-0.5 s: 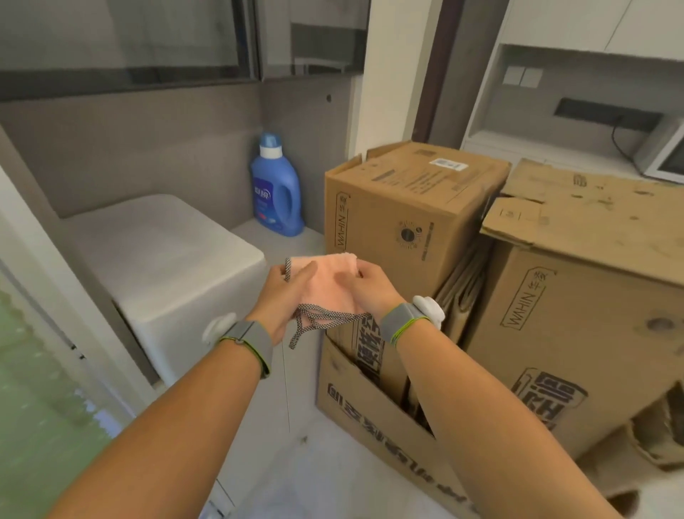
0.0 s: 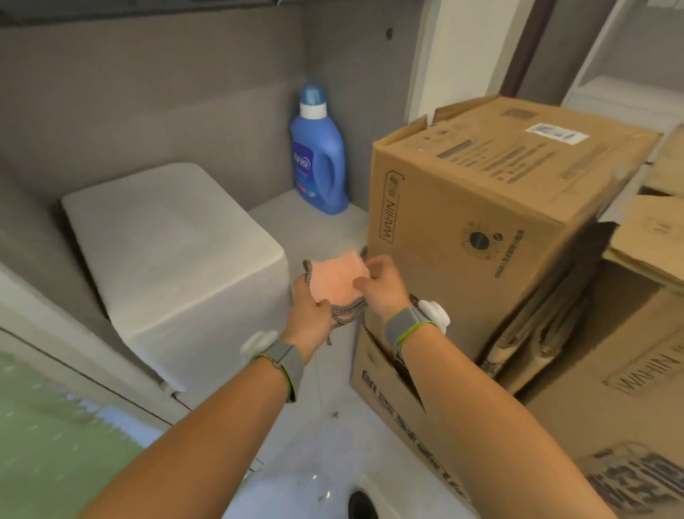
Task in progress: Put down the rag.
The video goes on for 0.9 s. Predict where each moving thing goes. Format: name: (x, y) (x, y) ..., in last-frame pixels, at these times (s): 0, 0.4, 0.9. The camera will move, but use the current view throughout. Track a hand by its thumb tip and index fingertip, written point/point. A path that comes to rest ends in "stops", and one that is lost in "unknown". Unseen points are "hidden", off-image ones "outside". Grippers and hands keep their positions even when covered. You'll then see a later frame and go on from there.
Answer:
pink rag with dark trim: (337, 286) (318, 251) (306, 250)
left hand: (321, 303)/(313, 277) (326, 268)/(290, 255) (322, 273)/(304, 264)
right hand: (357, 284)/(364, 267) (340, 255)/(335, 249) (334, 255)/(327, 248)

